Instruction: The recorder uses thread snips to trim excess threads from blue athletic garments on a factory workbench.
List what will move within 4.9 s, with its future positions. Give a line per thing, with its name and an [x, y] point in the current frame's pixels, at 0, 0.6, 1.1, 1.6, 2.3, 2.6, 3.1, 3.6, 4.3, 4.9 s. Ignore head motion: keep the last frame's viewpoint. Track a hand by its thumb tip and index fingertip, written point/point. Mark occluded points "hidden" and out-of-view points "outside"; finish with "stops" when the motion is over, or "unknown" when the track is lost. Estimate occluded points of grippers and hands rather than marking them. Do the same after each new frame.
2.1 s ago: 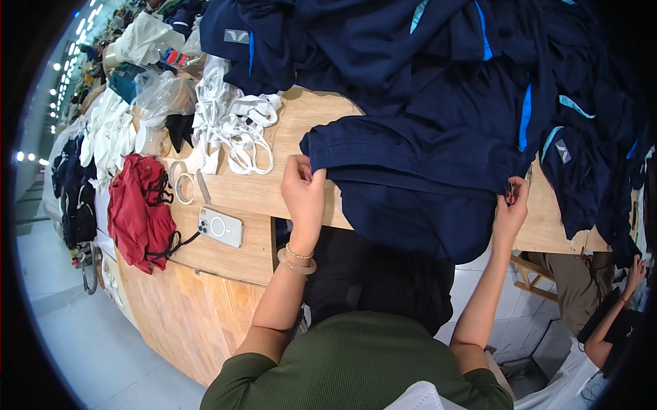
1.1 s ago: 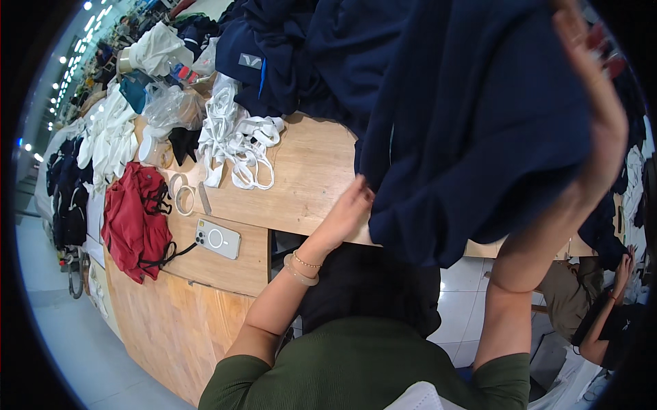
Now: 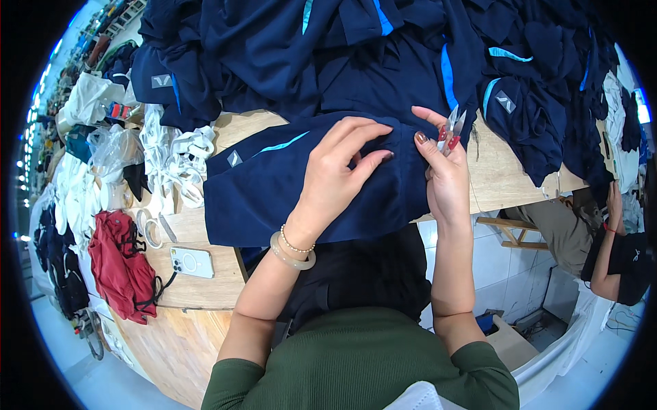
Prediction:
navy shorts with light blue stripe: [303, 184] [307, 180] [309, 181] [306, 182] [332, 185] [322, 184] [332, 181] [335, 186] [336, 185] [340, 189]
red-handled thread snips: [450, 133] [443, 125] [435, 141] [419, 142] [442, 159] [439, 178] [457, 141] [455, 142] [455, 141] [429, 137]
left hand: [379, 151]/[386, 133] [373, 142]/[378, 133] [378, 141]/[383, 133] [380, 142]/[385, 134] [337, 138]/[341, 124] [341, 201]/[319, 162] [362, 215]/[365, 205] [362, 178]/[371, 165] [364, 173]/[367, 166] [345, 158]/[349, 158]
right hand: [418, 132]/[418, 112] [420, 130]/[417, 115] [437, 150]/[440, 135] [419, 150]/[423, 139] [418, 162]/[425, 162] [422, 176]/[426, 186] [445, 143]/[440, 147] [443, 142]/[439, 146] [444, 144]/[438, 141] [435, 147]/[434, 131]

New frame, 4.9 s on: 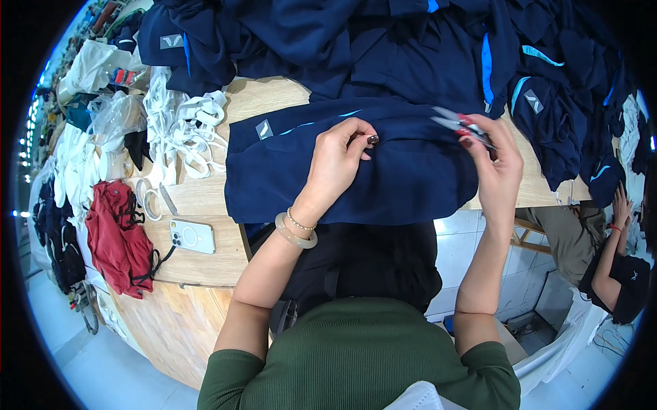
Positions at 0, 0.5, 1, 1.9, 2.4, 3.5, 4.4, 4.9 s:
navy shorts with light blue stripe: [359, 169] [361, 170] [359, 169] [353, 168] [357, 167] [376, 133] [395, 135] [400, 131]
red-handled thread snips: [462, 126] [404, 141] [409, 140] [533, 152] [501, 126] [552, 129] [399, 120] [390, 115]
left hand: [368, 137]/[372, 137] [370, 137]/[369, 138] [362, 141]/[363, 142] [225, 154]/[226, 157] [252, 165]/[251, 153] [253, 175]/[244, 91] [317, 155]/[304, 115] [335, 160]/[328, 143]
right hand: [466, 138]/[468, 122] [414, 146]/[417, 133] [420, 147]/[420, 133] [529, 145]/[517, 147] [484, 125]/[478, 113] [546, 130]/[549, 120] [345, 144]/[353, 130] [356, 134]/[362, 146]

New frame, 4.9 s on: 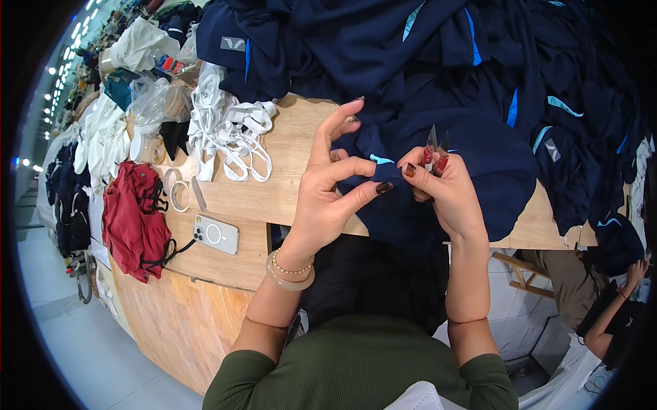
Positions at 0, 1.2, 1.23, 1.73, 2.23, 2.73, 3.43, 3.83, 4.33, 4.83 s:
navy shorts with light blue stripe: [441, 169] [430, 175] [430, 175] [430, 175] [431, 176] [431, 175] [437, 179] [445, 177] [447, 179] [444, 185]
red-handled thread snips: [434, 154] [419, 168] [419, 168] [422, 167] [419, 168] [422, 169] [469, 146] [545, 133] [550, 163] [535, 179]
left hand: [384, 186]/[380, 170] [372, 175]/[374, 167] [372, 175]/[373, 167] [377, 173]/[382, 166] [379, 175]/[385, 168] [376, 174]/[383, 170] [404, 188]/[407, 164] [386, 189]/[381, 165] [365, 148]/[365, 141] [350, 164]/[365, 163]
right hand: [404, 166]/[406, 177] [408, 183]/[420, 158] [409, 182]/[421, 158] [411, 184]/[425, 157] [409, 185]/[423, 156] [412, 186]/[422, 161] [436, 148]/[437, 143] [515, 134]/[517, 127] [540, 157]/[536, 158] [521, 180]/[519, 171]

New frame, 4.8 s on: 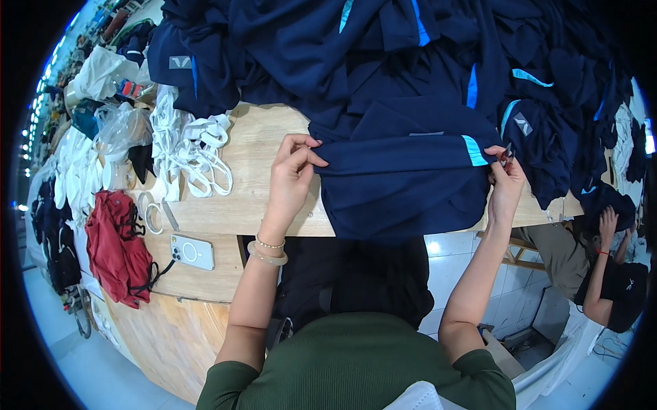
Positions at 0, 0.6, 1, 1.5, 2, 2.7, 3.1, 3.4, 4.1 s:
navy shorts with light blue stripe: [406, 174] [412, 172] [418, 179] [413, 181] [408, 180] [411, 172] stops
red-handled thread snips: [505, 156] [514, 155] [447, 161] [480, 139] [470, 136] [443, 198] [462, 148] [459, 168] [453, 169]
left hand: [306, 166]/[320, 164] [363, 169]/[370, 148] [404, 153]/[410, 131] [383, 137]/[392, 142] [386, 144]/[399, 149] [398, 140]/[407, 154] [398, 144]/[408, 160] [401, 144]/[410, 159] [401, 145]/[413, 157]
right hand: [490, 158]/[487, 150] [489, 155]/[483, 140] [420, 156]/[436, 130] [450, 143]/[441, 134] [440, 138]/[430, 134] [411, 179]/[422, 151] [448, 154]/[453, 141] [451, 175]/[464, 157] [442, 183]/[459, 157]

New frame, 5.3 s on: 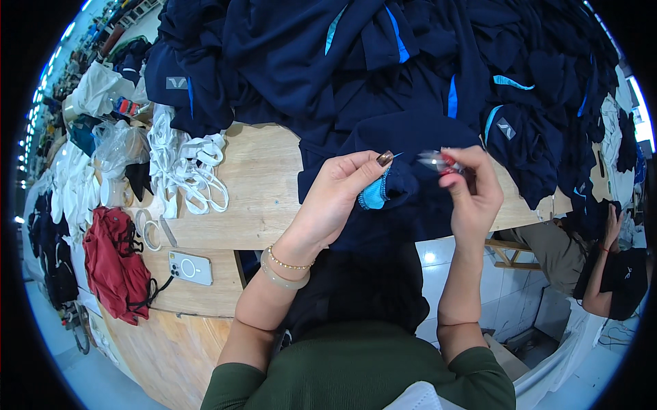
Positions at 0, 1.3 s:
red-handled thread snips: [443, 164] [368, 185]
left hand: [383, 157]/[397, 170] [306, 164]/[302, 159]
right hand: [426, 182]/[438, 155] [361, 182]/[359, 168]

